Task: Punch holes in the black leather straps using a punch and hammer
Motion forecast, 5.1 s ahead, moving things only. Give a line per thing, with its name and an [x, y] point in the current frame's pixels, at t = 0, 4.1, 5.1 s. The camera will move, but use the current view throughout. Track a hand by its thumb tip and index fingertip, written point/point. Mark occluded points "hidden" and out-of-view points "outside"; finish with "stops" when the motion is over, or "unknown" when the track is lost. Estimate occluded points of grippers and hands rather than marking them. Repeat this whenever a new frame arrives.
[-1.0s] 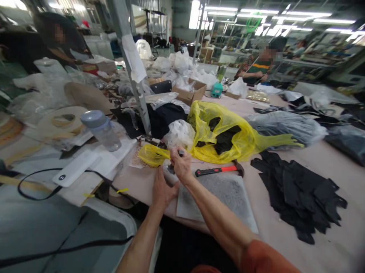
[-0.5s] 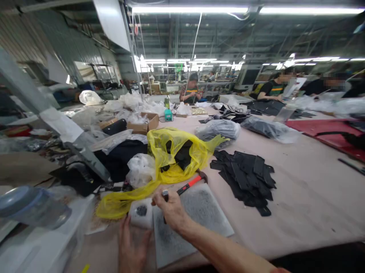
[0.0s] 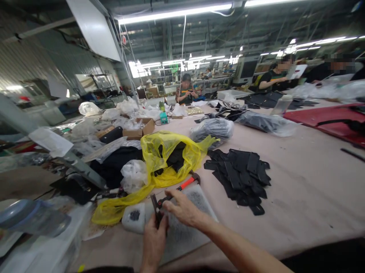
left hand: [166, 215]/[165, 216] [171, 154]/[171, 150] [198, 153]/[199, 150]
right hand: [166, 205]/[165, 194] [184, 153]/[183, 148] [200, 153]/[202, 156]

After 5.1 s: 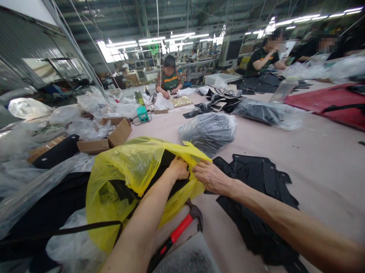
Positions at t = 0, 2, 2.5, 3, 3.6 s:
red and black claw hammer: [177, 234] [177, 234] [175, 246] [174, 241] [248, 239]
large yellow plastic bag: [143, 180] [149, 183] [150, 186] stops
stack of black leather straps: hidden hidden [176, 202] [178, 199] [107, 197]
right hand: [197, 179]/[199, 181] [182, 211]/[188, 203] [196, 232]/[192, 231] [194, 233]/[189, 230] [270, 260]/[274, 266]

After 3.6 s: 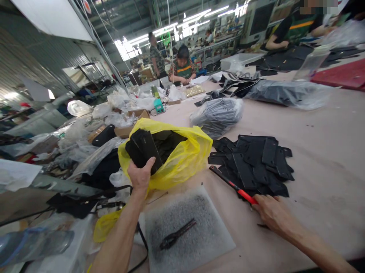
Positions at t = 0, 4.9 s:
stack of black leather straps: [144, 150] [173, 201]
bunch of black leather pieces: [168, 143] [167, 160]
left hand: [154, 159]/[146, 156] [158, 151]/[156, 147]

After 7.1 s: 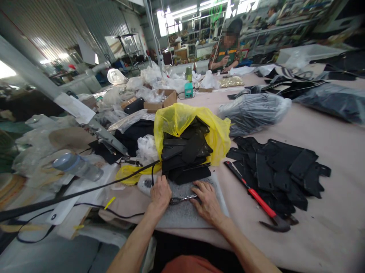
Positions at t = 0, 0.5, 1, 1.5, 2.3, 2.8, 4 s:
stack of black leather straps: [187, 174] [187, 174] [190, 176] [185, 185] [185, 185] [185, 185] [183, 180]
left hand: [165, 184]/[166, 180] [166, 177]/[166, 174] [148, 185]/[152, 186] [174, 162]/[174, 154] [172, 138]/[173, 133] [170, 161]/[178, 149] [162, 189]/[162, 184]
right hand: [193, 198]/[191, 191] [194, 200]/[191, 193] [196, 200]/[194, 193] [196, 199]/[194, 192] [196, 198]/[193, 191] [195, 197]/[193, 192] [196, 187]/[197, 183]

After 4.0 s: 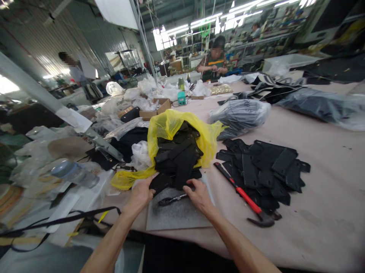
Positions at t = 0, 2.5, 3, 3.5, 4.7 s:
stack of black leather straps: [172, 180] [182, 174] stops
right hand: [186, 187]/[187, 184] [190, 201]/[187, 193] unknown

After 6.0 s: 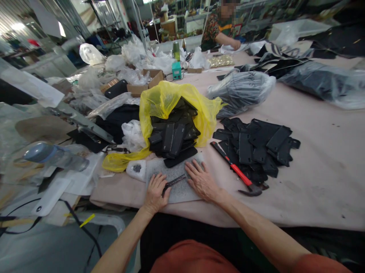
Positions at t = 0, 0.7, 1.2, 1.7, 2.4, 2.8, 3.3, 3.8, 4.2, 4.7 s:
metal hole punch: [173, 182] [166, 193] [119, 191] [122, 183] [122, 188] stops
white plastic punching board: [179, 179] [179, 179] [179, 179] [179, 179] [179, 179] [179, 179] [179, 179] [179, 179] [177, 183] [177, 203]
left hand: [168, 189]/[169, 184] [160, 201]/[162, 196] [119, 199]/[119, 196] [127, 193]/[125, 189] [168, 195]/[156, 178] [165, 217]/[156, 196] [165, 195]/[157, 179] [166, 197]/[159, 181] [157, 220]/[155, 216] [168, 220]/[170, 214]
right hand: [189, 179]/[184, 167] [189, 181]/[185, 170] [183, 170]/[181, 160] [182, 169]/[185, 161] [182, 170]/[183, 158] [183, 170]/[183, 158] [183, 169]/[183, 158] [180, 166]/[184, 160] [180, 166]/[186, 162] [182, 178]/[192, 180]

